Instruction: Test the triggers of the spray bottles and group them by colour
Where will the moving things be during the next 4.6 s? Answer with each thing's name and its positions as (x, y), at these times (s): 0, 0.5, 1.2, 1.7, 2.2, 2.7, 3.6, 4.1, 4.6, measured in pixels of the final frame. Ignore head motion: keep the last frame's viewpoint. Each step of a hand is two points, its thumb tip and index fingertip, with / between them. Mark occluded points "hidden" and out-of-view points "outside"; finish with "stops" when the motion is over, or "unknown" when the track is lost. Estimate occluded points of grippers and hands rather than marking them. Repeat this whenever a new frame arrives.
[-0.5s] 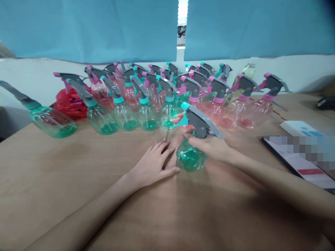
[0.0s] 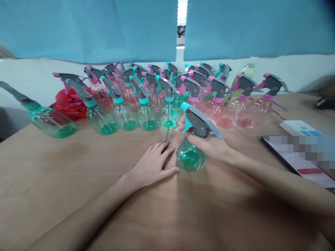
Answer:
left hand: (179, 171)/(176, 148) (180, 171)/(176, 148) (180, 170)/(176, 147) (179, 170)/(176, 148) (179, 170)/(177, 148) (179, 170)/(176, 149) (179, 169)/(177, 147) (176, 164)/(174, 145) (175, 163)/(172, 144)
right hand: (188, 135)/(183, 127) (188, 136)/(178, 125) (185, 133)/(176, 128) (184, 134)/(175, 117) (181, 134)/(171, 115) (184, 135)/(177, 122) (184, 137)/(179, 121) (183, 140)/(171, 123) (185, 139)/(177, 134)

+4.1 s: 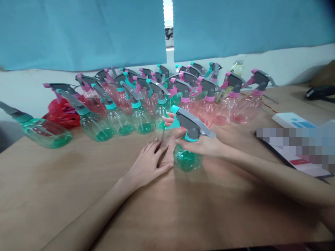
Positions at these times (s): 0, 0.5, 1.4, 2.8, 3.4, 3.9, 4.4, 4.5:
green spray bottle: (188, 146) (188, 146) (188, 146) (178, 147) (87, 167) (56, 149) (63, 135) (66, 134)
left hand: (173, 166)/(170, 147) (172, 165)/(168, 146) (172, 165)/(168, 146) (167, 167)/(165, 146) (104, 175)/(86, 156) (63, 154)/(45, 144) (68, 140)/(55, 130) (68, 138)/(57, 129)
right hand: (176, 142)/(163, 126) (178, 140)/(170, 136) (181, 140)/(173, 135) (169, 140)/(154, 121) (49, 168)/(62, 155) (65, 138)/(82, 135) (77, 132)/(95, 117) (76, 132)/(94, 118)

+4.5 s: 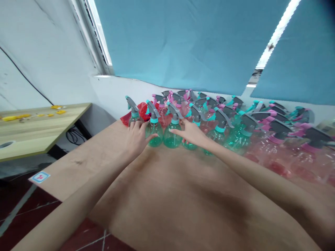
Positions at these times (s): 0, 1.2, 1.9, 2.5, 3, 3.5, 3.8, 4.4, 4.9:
green spray bottle: (174, 129) (212, 169) (326, 202) (331, 197) (334, 199) (327, 196) (324, 194) (323, 194) (329, 194)
left hand: (156, 132)/(150, 122) (220, 196)/(208, 160) outside/(309, 186) (272, 204)/(266, 181) (272, 201)/(267, 183) unknown
right hand: (170, 130)/(177, 122) (219, 184)/(217, 164) outside/(324, 168) (333, 184)/(315, 162) (332, 181)/(318, 170) unknown

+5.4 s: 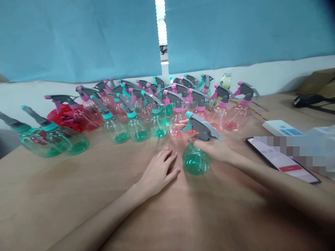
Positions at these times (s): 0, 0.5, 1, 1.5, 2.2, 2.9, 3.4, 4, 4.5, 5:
right hand: (194, 141)/(192, 140) (194, 142)/(184, 134) (195, 142)/(190, 137) (194, 141)/(183, 132) (193, 140)/(185, 132) (194, 141)/(193, 139) (194, 141)/(185, 135) (194, 140)/(186, 131) (194, 141)/(192, 137) unknown

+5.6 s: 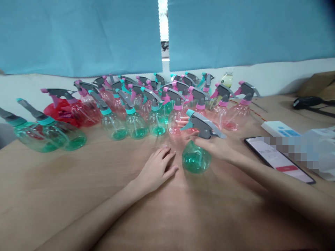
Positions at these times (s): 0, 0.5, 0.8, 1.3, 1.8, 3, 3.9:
right hand: (191, 137)/(182, 127) (192, 137)/(187, 133) (192, 137)/(187, 135) (193, 138)/(190, 136) (194, 139)/(190, 137) (193, 139)/(181, 131) (193, 139)/(178, 125)

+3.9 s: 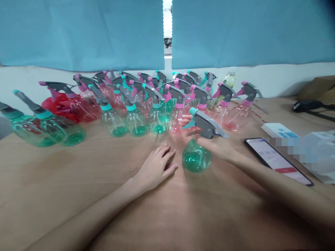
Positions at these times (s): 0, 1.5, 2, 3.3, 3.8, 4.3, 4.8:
green spray bottle: (199, 146) (199, 146) (198, 147) (82, 175) (59, 150) (76, 133) (78, 128)
green spray bottle: (112, 117) (112, 117) (112, 117) (112, 117) (112, 117) (111, 123) (115, 124)
left hand: (177, 165)/(176, 152) (177, 165)/(176, 152) (176, 165)/(176, 152) (117, 183)/(93, 160) (83, 160)/(64, 145) (91, 139)/(75, 128) (92, 135)/(77, 123)
right hand: (194, 138)/(179, 123) (195, 138)/(190, 131) (194, 136)/(183, 126) (63, 163)/(73, 146) (75, 145)/(88, 127) (97, 127)/(112, 115) (98, 125)/(115, 115)

